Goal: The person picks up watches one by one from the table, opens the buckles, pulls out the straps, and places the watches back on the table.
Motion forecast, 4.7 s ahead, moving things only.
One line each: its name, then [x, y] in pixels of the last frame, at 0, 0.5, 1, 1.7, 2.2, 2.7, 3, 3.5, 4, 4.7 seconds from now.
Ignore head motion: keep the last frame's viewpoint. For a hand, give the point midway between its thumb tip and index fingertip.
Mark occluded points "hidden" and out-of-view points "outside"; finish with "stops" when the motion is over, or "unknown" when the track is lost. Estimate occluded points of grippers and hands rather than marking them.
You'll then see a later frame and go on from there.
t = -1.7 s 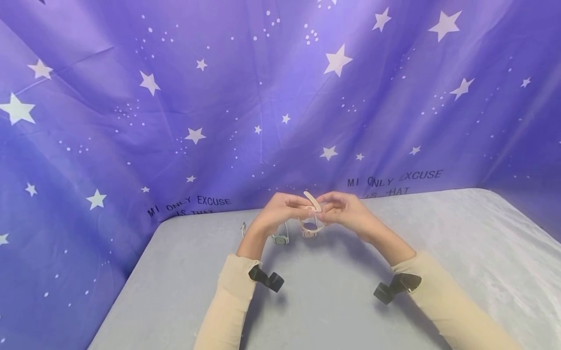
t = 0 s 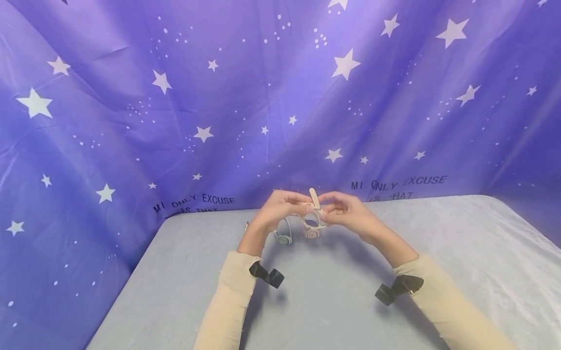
cream wristwatch: [315, 222] [315, 222] [315, 220] [318, 223] [318, 223] [317, 223] [316, 222] [315, 220] [314, 219] [307, 212]
left hand: [316, 206] [315, 205] [314, 203] [318, 206] [317, 206] [316, 206] [315, 205] [312, 204] [309, 202] [299, 184]

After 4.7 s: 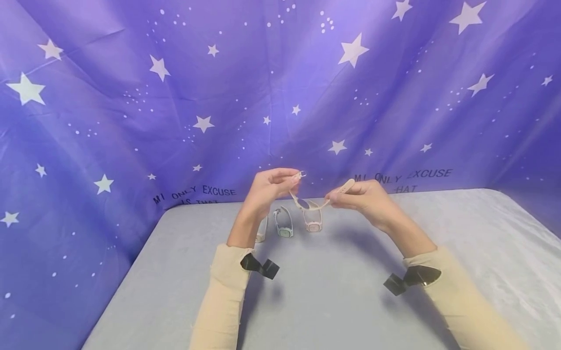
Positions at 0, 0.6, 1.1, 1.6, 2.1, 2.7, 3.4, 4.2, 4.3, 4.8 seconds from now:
cream wristwatch: [310, 206] [310, 206] [315, 207] [321, 204] [326, 202] [331, 200] [336, 204] [340, 212] [340, 214] [339, 220]
left hand: [302, 178] [305, 175] [311, 177] [313, 178] [313, 177] [317, 174] [326, 182] [330, 194] [330, 196] [332, 201]
right hand: [334, 199] [337, 192] [340, 185] [344, 178] [347, 173] [352, 168] [355, 176] [358, 190] [358, 192] [358, 197]

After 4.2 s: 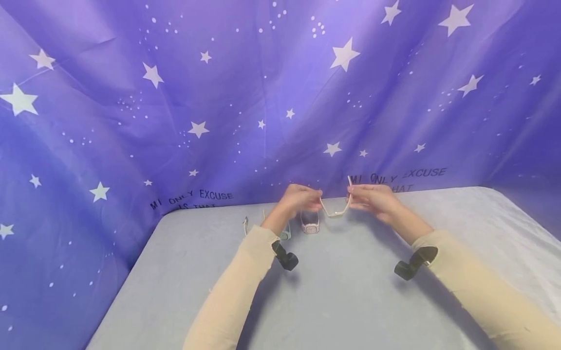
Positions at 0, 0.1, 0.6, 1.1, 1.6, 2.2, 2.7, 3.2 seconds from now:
cream wristwatch: [336, 213] [336, 215] [335, 221] stops
left hand: [326, 195] [326, 198] [328, 203] [326, 204] stops
right hand: [353, 191] [353, 193] [354, 198] [351, 203] [348, 206] [347, 205] [346, 209] [346, 211]

